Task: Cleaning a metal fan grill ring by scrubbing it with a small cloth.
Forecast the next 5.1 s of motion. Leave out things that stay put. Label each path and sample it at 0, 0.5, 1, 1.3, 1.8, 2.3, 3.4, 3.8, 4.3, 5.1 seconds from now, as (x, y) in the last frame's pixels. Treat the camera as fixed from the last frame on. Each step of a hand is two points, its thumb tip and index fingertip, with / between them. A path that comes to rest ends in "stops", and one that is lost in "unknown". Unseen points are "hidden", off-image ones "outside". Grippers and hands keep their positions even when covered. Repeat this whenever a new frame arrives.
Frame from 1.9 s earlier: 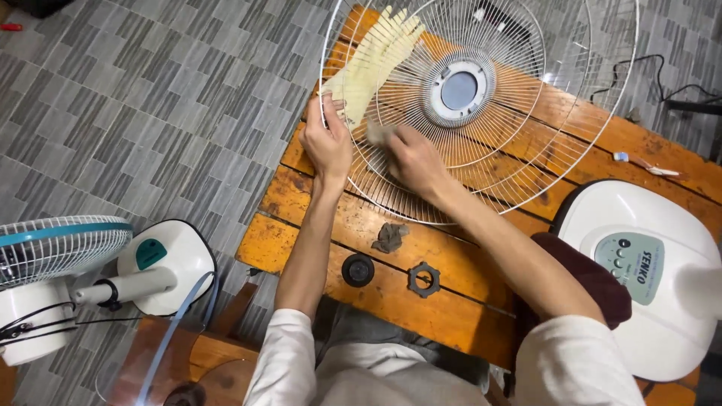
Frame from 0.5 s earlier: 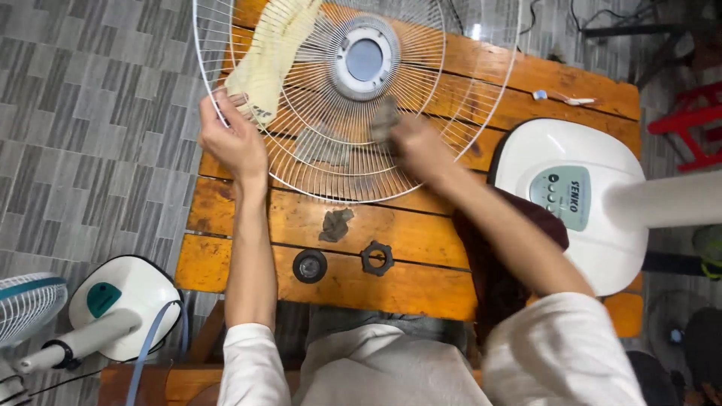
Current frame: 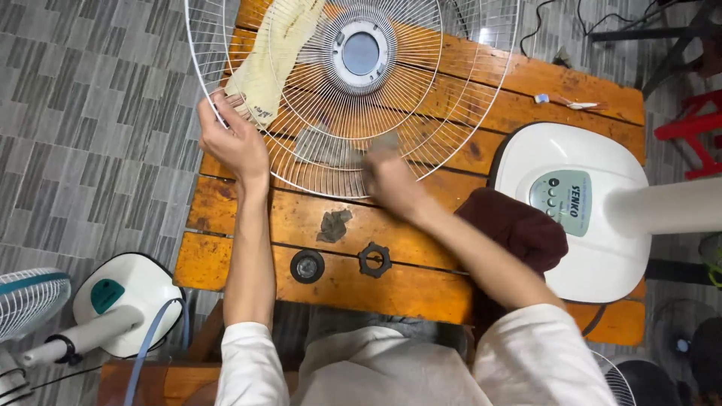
small grey scrubbing cloth: (382, 144) (336, 163) (397, 118) (332, 147) (307, 163) (367, 155) (458, 55) (417, 109) (440, 53) (452, 44)
right hand: (365, 179)/(360, 175) (342, 173)/(344, 166) (407, 115)/(396, 117) (342, 141)/(324, 150) (323, 160)/(313, 158) (373, 157)/(359, 164) (451, 67)/(454, 64) (425, 125)/(417, 110) (453, 72)/(441, 58) (458, 45)/(457, 54)

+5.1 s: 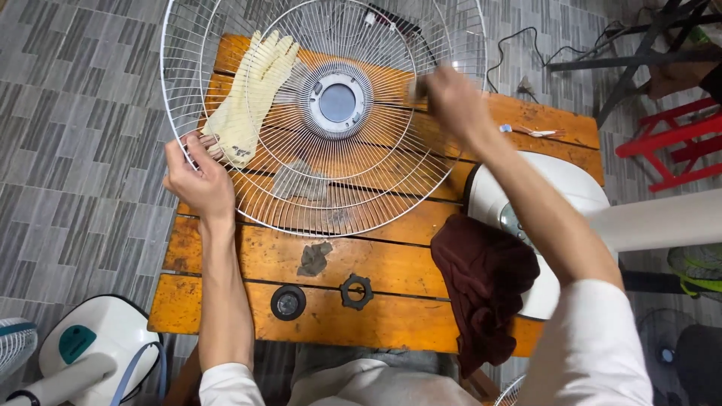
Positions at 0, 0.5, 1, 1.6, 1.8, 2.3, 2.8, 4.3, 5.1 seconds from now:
small grey scrubbing cloth: (419, 87) (408, 154) (428, 95) (404, 10) (418, 123) (393, 6) (409, 60) (344, 63) (344, 68)
right hand: (424, 87)/(424, 95) (416, 162)/(415, 152) (452, 116)/(432, 102) (434, 2)/outside (430, 143)/(419, 115) (409, 5)/(416, 10) (422, 61)/(417, 65) (355, 69)/(352, 65) (345, 82)/(350, 68)

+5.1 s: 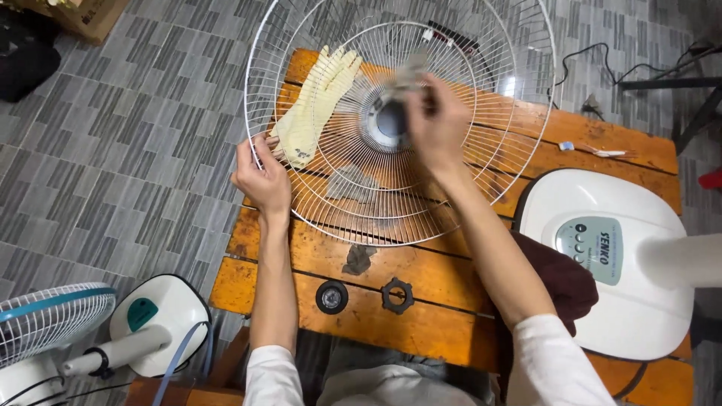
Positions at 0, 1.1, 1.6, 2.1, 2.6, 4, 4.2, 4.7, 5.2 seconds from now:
small grey scrubbing cloth: (406, 79) (355, 66) (321, 32) (287, 83) (303, 37) (283, 114) (300, 55) (298, 68) (305, 85)
right hand: (405, 92)/(412, 79) (368, 73)/(361, 68) (349, 39)/(326, 21) (289, 99)/(281, 102) (320, 38)/(311, 15) (315, 44)/(300, 47) (327, 66)/(298, 60) (297, 65)/(292, 61) (322, 72)/(309, 69)

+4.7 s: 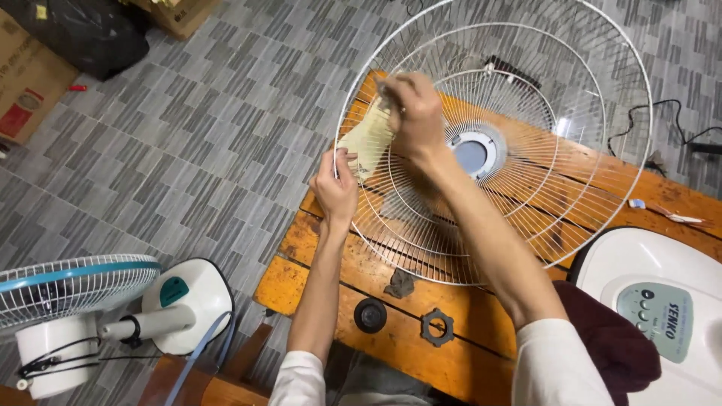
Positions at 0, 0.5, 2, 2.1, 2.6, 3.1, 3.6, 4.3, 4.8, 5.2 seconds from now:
small grey scrubbing cloth: (387, 92) (388, 108) (363, 113) (358, 105) (354, 97) (355, 103) (345, 93) (401, 86) (344, 103) (378, 107)
right hand: (387, 90)/(383, 85) (406, 98)/(395, 94) (361, 115)/(356, 111) (357, 109)/(352, 103) (346, 121)/(340, 114) (345, 107)/(351, 89) (337, 116)/(338, 108) (404, 101)/(406, 99) (353, 117)/(348, 106) (395, 113)/(387, 103)

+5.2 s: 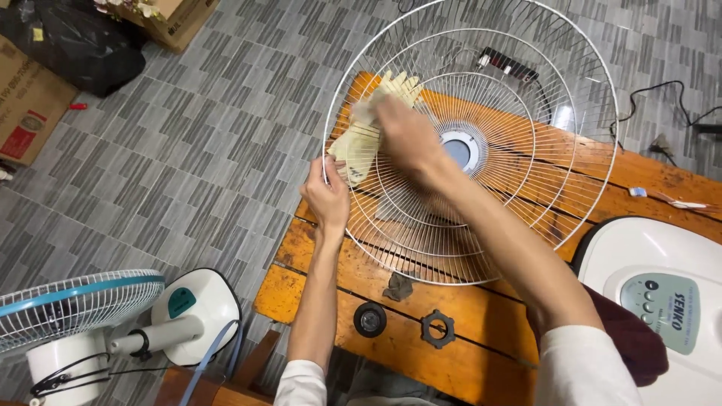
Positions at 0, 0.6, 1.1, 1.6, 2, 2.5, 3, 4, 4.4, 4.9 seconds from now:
small grey scrubbing cloth: (364, 109) (379, 86) (397, 84) (460, 42) (363, 95) (397, 59) (538, 77) (401, 73) (488, 75) (513, 64)
right hand: (382, 115)/(374, 105) (375, 107)/(371, 96) (403, 88)/(395, 82) (467, 45)/(468, 41) (367, 95)/(358, 114) (399, 77)/(385, 67) (535, 87)/(532, 89) (400, 101)/(394, 96) (479, 86)/(479, 87) (526, 77)/(516, 72)

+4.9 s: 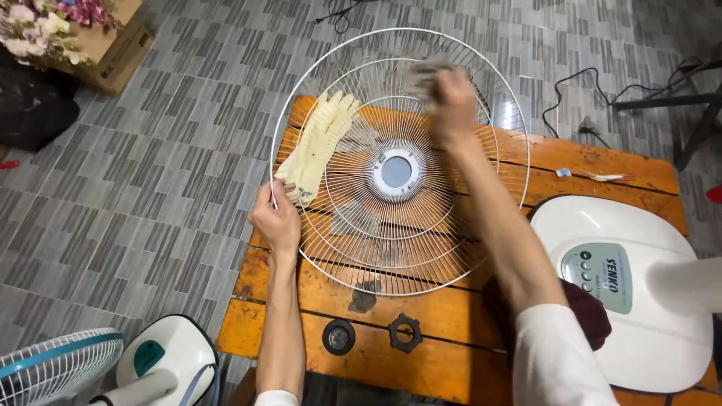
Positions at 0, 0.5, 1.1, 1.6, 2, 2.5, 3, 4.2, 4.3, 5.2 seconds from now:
white wire fan grill: (396, 171) (397, 179) (401, 178) (403, 177) (402, 178) (402, 178) (401, 179) (417, 197) (423, 198) (433, 204)
small grey scrubbing cloth: (426, 76) (372, 62) (388, 57) (401, 62) (474, 98) (368, 64) (505, 184) (396, 283) (402, 285) (362, 268)
left hand: (278, 184)/(284, 182) (279, 184)/(288, 183) (282, 185)/(288, 183) (282, 185)/(290, 185) (284, 183)/(293, 181) (287, 184)/(295, 182) (288, 184)/(295, 185) (282, 221)/(287, 211) (286, 224)/(291, 213) (294, 225)/(296, 210)
right hand: (440, 85)/(430, 82) (379, 79)/(360, 84) (378, 73)/(372, 75) (398, 73)/(385, 84) (462, 95)/(466, 109) (360, 85)/(352, 83) (517, 184)/(514, 181) (403, 289)/(398, 273) (408, 289)/(405, 283) (371, 265)/(365, 255)

